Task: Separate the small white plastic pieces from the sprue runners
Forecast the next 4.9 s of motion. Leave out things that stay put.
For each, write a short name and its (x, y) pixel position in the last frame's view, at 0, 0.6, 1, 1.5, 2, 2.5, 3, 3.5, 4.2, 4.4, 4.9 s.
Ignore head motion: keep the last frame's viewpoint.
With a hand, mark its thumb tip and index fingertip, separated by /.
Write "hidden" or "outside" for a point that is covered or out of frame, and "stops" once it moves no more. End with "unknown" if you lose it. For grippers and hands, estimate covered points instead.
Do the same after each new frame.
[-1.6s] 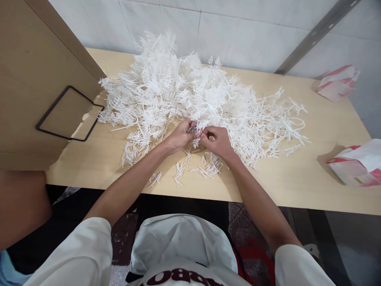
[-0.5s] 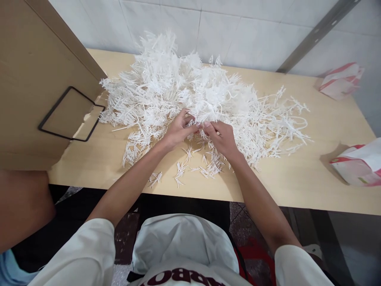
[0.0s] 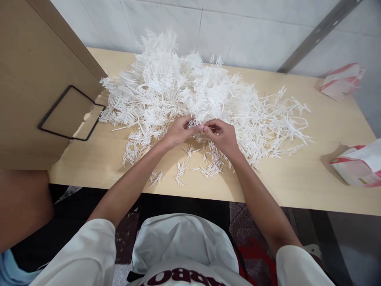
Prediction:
white plastic sprue with small branch pieces: (201, 121) (201, 125) (202, 118) (202, 122) (202, 122) (202, 127) (203, 129) (200, 124) (205, 121) (206, 119) (206, 124)
right hand: (203, 128)/(203, 129) (204, 132)/(203, 138) (206, 123)/(206, 125) (204, 125)/(205, 125) (203, 129)/(204, 135) (207, 135)/(206, 138) (206, 136)/(207, 139) (208, 131)/(201, 129) (207, 126)/(205, 125) (207, 126)/(205, 126) (208, 131)/(206, 131)

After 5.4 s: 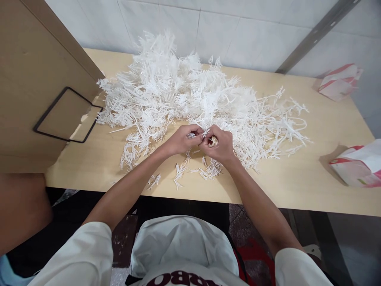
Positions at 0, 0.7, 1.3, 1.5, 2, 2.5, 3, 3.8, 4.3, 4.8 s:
white plastic sprue with small branch pieces: (204, 130) (202, 122) (202, 122) (204, 123) (204, 130) (204, 134) (204, 125) (204, 129) (203, 130) (206, 121)
left hand: (202, 136)/(202, 140) (204, 128)/(201, 129) (203, 126)/(200, 126) (205, 131)/(204, 129) (201, 136)/(202, 136) (202, 140)/(203, 141) (204, 128)/(202, 130) (202, 133)/(201, 135) (199, 138)/(199, 138) (206, 129)/(199, 125)
right hand: (206, 140)/(209, 142) (202, 129)/(202, 127) (202, 129)/(204, 128) (203, 129)/(207, 127) (204, 138)/(205, 135) (205, 143)/(208, 139) (202, 132)/(206, 130) (204, 135)/(206, 140) (203, 136)/(208, 144) (212, 124)/(210, 118)

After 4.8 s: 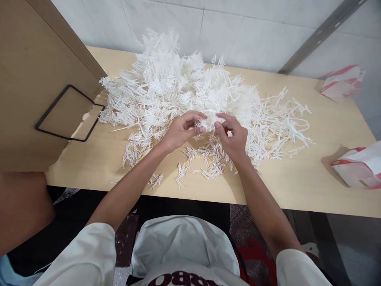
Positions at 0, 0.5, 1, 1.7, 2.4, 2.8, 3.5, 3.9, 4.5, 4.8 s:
white plastic sprue with small branch pieces: (210, 122) (208, 123) (208, 127) (206, 129) (205, 128) (202, 126) (203, 124) (204, 127) (207, 135) (201, 128)
left hand: (210, 129)/(203, 125) (212, 130)/(206, 132) (211, 129)/(207, 131) (208, 133)/(206, 136) (209, 134)/(206, 138) (210, 130)/(205, 115) (207, 129)/(199, 135) (204, 131)/(200, 136) (204, 140)/(202, 144) (200, 128)/(190, 130)
right hand: (216, 124)/(213, 118) (210, 127)/(210, 134) (218, 122)/(213, 129) (214, 130)/(210, 134) (208, 127)/(208, 133) (211, 124)/(207, 123) (206, 129)/(206, 128) (206, 131)/(207, 134) (209, 144)/(212, 141) (205, 139)/(209, 142)

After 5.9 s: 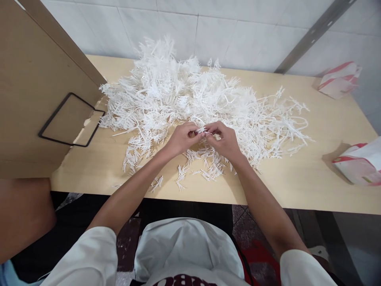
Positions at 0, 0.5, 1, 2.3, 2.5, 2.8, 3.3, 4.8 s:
white plastic sprue with small branch pieces: (201, 130) (200, 128) (202, 131) (203, 132) (203, 131) (202, 128) (202, 128) (218, 120)
left hand: (206, 134)/(196, 140) (207, 130)/(199, 134) (199, 135)/(197, 138) (200, 139)/(200, 140) (202, 137)/(197, 139) (205, 132)/(197, 138) (202, 135)/(200, 140) (208, 144)/(208, 129)
right hand: (207, 135)/(207, 134) (203, 131)/(204, 130) (207, 138)/(208, 139) (209, 136)/(203, 137) (213, 134)/(207, 136) (205, 132)/(201, 125) (204, 133)/(203, 132) (234, 114)/(226, 101)

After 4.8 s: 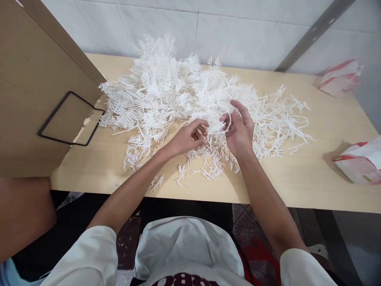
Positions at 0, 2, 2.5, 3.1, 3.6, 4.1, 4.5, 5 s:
white plastic sprue with small branch pieces: (219, 119) (203, 123) (201, 124) (196, 118) (201, 124) (202, 129) (202, 127) (201, 124)
left hand: (208, 143)/(209, 127) (206, 127)/(201, 132) (206, 129)/(200, 135) (199, 121)/(195, 127) (208, 129)/(204, 132) (205, 130)/(201, 135) (206, 129)/(201, 134) (205, 128)/(202, 130)
right hand: (235, 112)/(227, 100) (201, 133)/(205, 121) (205, 130)/(202, 129) (213, 130)/(211, 136) (202, 131)/(204, 125) (205, 134)/(203, 133) (214, 133)/(208, 135) (203, 133)/(200, 126)

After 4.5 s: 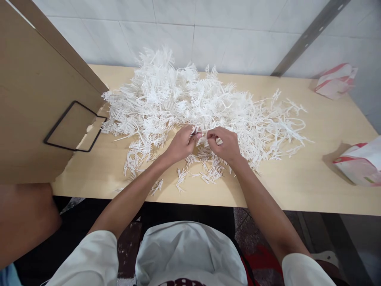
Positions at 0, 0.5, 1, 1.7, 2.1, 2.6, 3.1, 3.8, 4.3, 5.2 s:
white plastic sprue with small branch pieces: (199, 132) (199, 129) (202, 133) (201, 133) (204, 139) (205, 141) (203, 133) (203, 136) (196, 129) (200, 136)
left hand: (203, 134)/(199, 138) (202, 132)/(200, 135) (200, 136)/(198, 140) (200, 136)/(201, 137) (198, 144)/(198, 146) (195, 147)/(200, 149) (201, 138)/(202, 135) (202, 139)/(204, 136) (201, 130)/(200, 130) (196, 141)/(199, 145)
right hand: (212, 137)/(206, 139) (201, 138)/(198, 131) (201, 141)/(199, 139) (202, 140)/(201, 143) (204, 146)/(209, 149) (202, 149)/(206, 151) (204, 138)/(201, 138) (206, 142)/(211, 148) (198, 137)/(198, 133) (203, 145)/(212, 149)

